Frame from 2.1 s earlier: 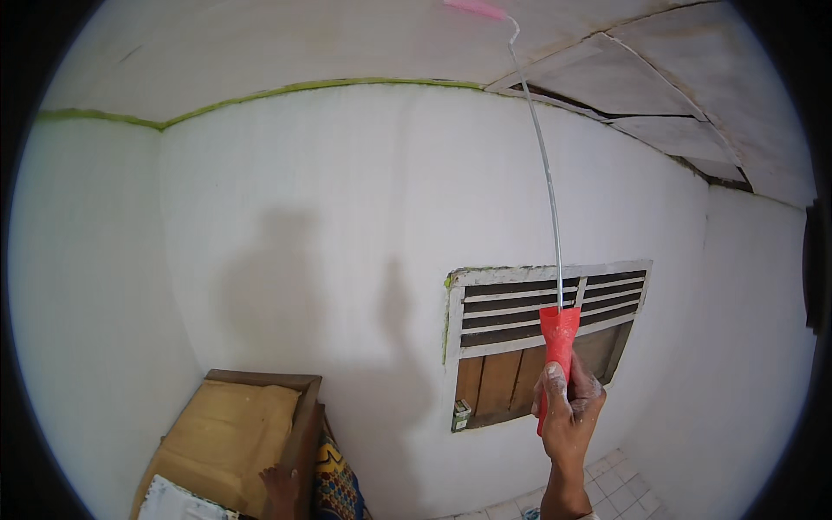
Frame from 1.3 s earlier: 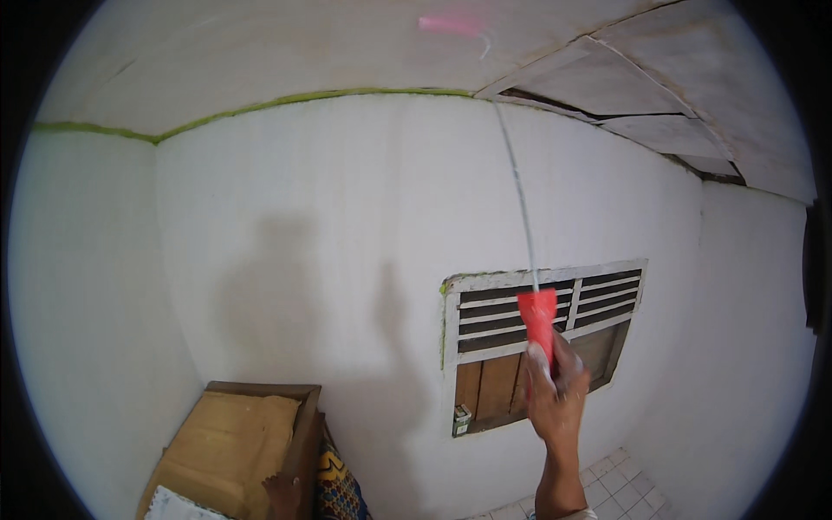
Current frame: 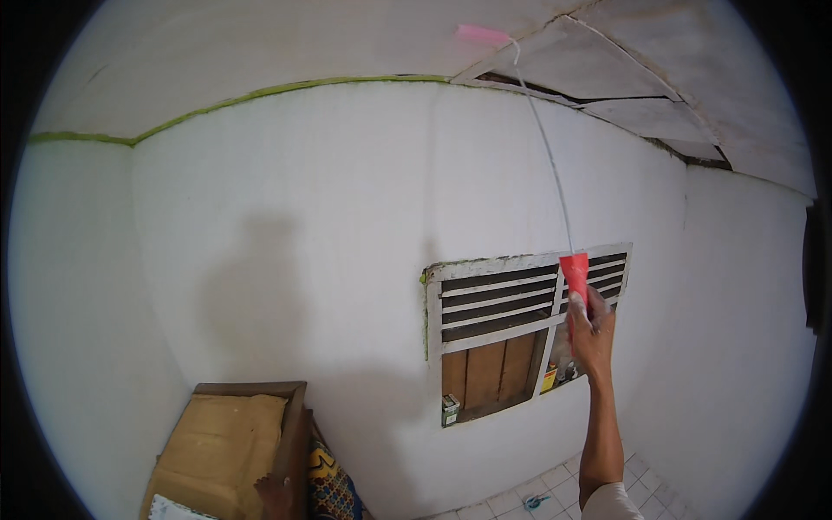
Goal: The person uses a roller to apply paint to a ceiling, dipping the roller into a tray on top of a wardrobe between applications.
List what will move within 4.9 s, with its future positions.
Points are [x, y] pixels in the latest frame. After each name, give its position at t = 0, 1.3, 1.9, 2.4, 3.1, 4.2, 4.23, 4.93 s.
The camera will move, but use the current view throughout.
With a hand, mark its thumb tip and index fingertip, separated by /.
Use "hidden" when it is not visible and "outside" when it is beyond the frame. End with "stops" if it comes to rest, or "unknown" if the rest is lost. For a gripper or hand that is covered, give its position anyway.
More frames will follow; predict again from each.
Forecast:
long paint roller with red handle and pink sleeve: [573, 261] [493, 193] [587, 276] [606, 296] [561, 317] [421, 212] [425, 217] [426, 227]
right hand: [573, 288]/[568, 298] [495, 212]/[498, 228] [588, 305]/[581, 317] [607, 335]/[595, 344] [563, 349]/[556, 348] [420, 234]/[423, 251] [422, 240]/[425, 257] [428, 251]/[426, 265]

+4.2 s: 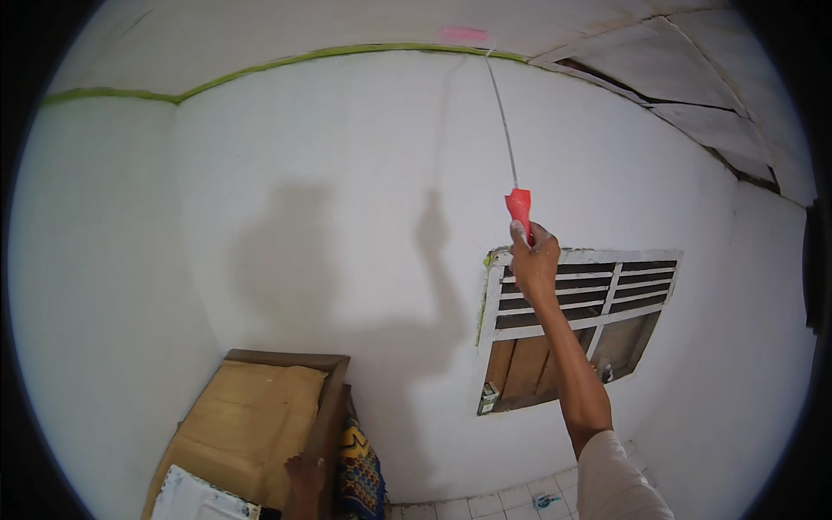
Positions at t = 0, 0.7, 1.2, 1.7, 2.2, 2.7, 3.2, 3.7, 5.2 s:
long paint roller with red handle and pink sleeve: [517, 198] [522, 208] [554, 222] [560, 233] [527, 202] [535, 183] [544, 184] [602, 243] outside
left hand: [321, 462]/[301, 456] [322, 462]/[303, 459] [321, 460]/[303, 456] [323, 460]/[304, 456] [322, 461]/[304, 459] [322, 461]/[303, 458] [322, 462]/[303, 458] [319, 462]/[301, 456] outside
right hand: [512, 222]/[512, 240] [522, 234]/[516, 249] [554, 255]/[547, 271] [557, 271]/[555, 270] [524, 221]/[526, 227] [534, 203]/[534, 218] [543, 204]/[544, 218] [604, 278]/[593, 286] outside

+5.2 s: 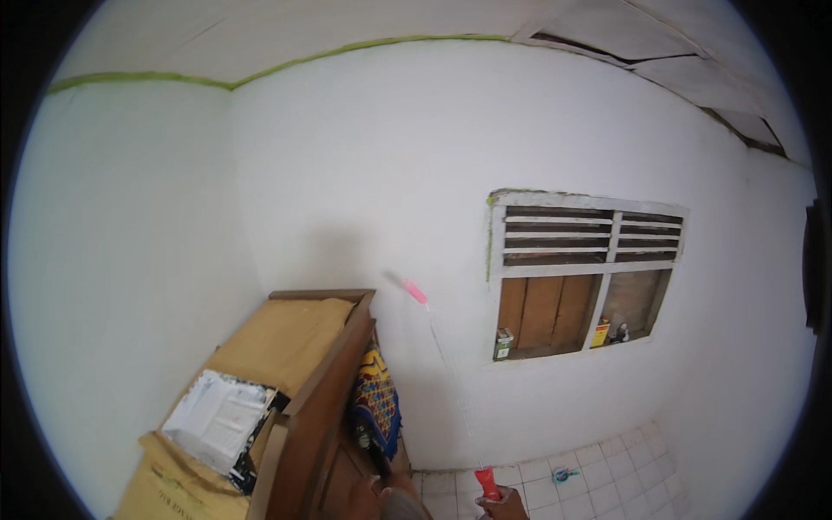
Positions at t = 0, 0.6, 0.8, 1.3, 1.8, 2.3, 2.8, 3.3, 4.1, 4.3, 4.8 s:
long paint roller with red handle and pink sleeve: [482, 472] [467, 458] [430, 438] [341, 404] [333, 403] [359, 405] [352, 407] [365, 410] [385, 413] [358, 413] [378, 425]
left hand: [388, 486]/[378, 474] [378, 468]/[375, 459] [371, 462]/[370, 455] [376, 473]/[377, 465] [381, 477]/[382, 465] [377, 473]/[377, 467] [381, 476]/[382, 465] [378, 474]/[378, 471] [380, 473]/[382, 468] [377, 473]/[379, 468] [373, 476]/[372, 470]
right hand: [479, 496]/[485, 500] [485, 476]/[478, 458] [454, 449]/[443, 431] [362, 414]/[356, 394] [356, 410]/[350, 392] [382, 416]/[375, 394] [377, 415]/[365, 396] [388, 420]/[380, 400] [410, 424]/[395, 401] [380, 423]/[374, 402] [402, 433]/[397, 414]

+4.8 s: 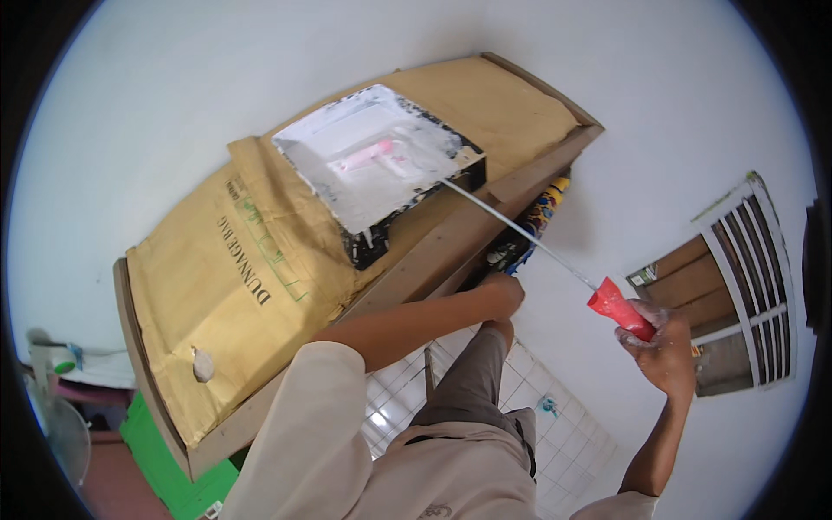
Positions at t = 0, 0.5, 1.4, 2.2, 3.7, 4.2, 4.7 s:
long paint roller with red handle and pink sleeve: [603, 296] [574, 375] [768, 243] hidden hidden hidden hidden
left hand: [498, 314]/[500, 306] [506, 297]/[511, 285] [522, 187]/[502, 165] [517, 190]/[502, 170] stops
right hand: [626, 331]/[633, 303] [570, 410]/[581, 405] [756, 261]/[751, 258] unknown

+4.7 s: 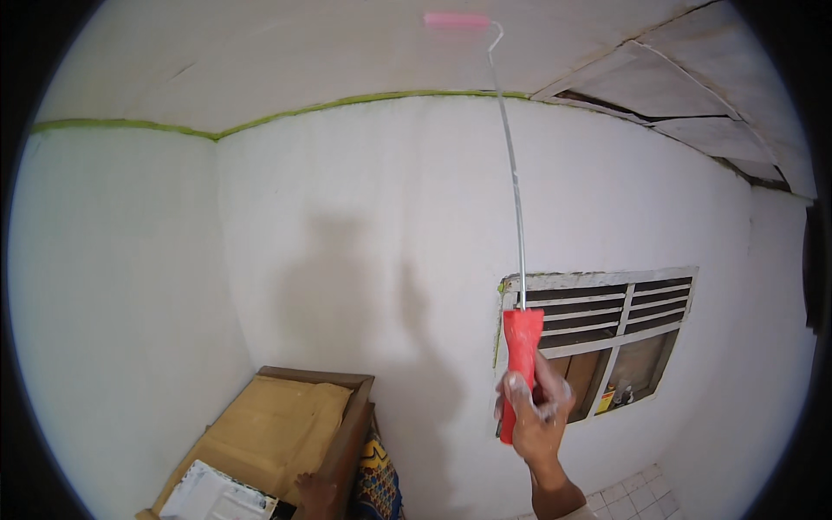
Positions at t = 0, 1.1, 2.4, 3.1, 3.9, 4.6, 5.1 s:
long paint roller with red handle and pink sleeve: [523, 318] [504, 243] [573, 316] [531, 218] [618, 309] [530, 204] [471, 233]
right hand: [515, 370]/[511, 350] [499, 278]/[493, 273] [565, 364]/[560, 340] [531, 242]/[524, 244] [617, 352]/[608, 331] [531, 224]/[525, 226] [466, 260]/[467, 253]

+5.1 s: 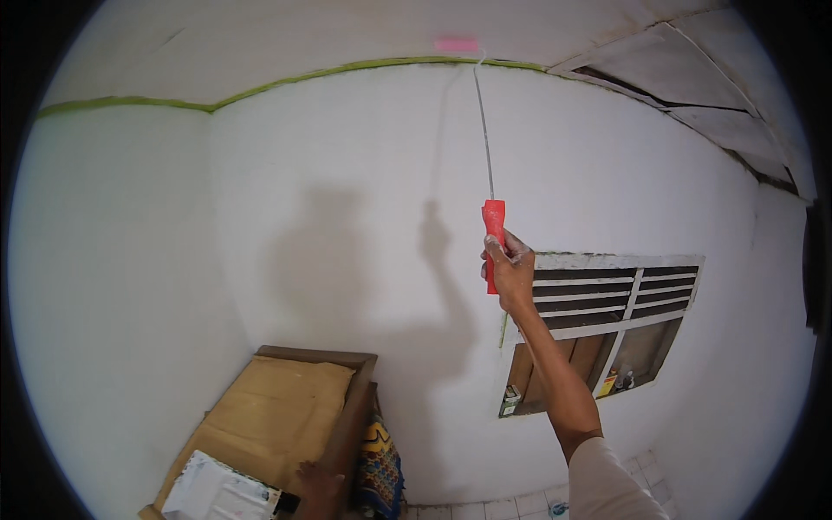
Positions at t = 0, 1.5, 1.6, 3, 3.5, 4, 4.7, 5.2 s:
long paint roller with red handle and pink sleeve: [493, 208] [442, 214] [444, 228] [432, 283] [431, 248] [432, 242] [461, 336] [547, 319]
right hand: [487, 237]/[486, 229] [432, 254]/[431, 244] [432, 270]/[431, 257] [409, 335]/[419, 306] [416, 307]/[414, 292] [413, 306]/[419, 282] [437, 406]/[451, 358] [526, 380]/[532, 347]

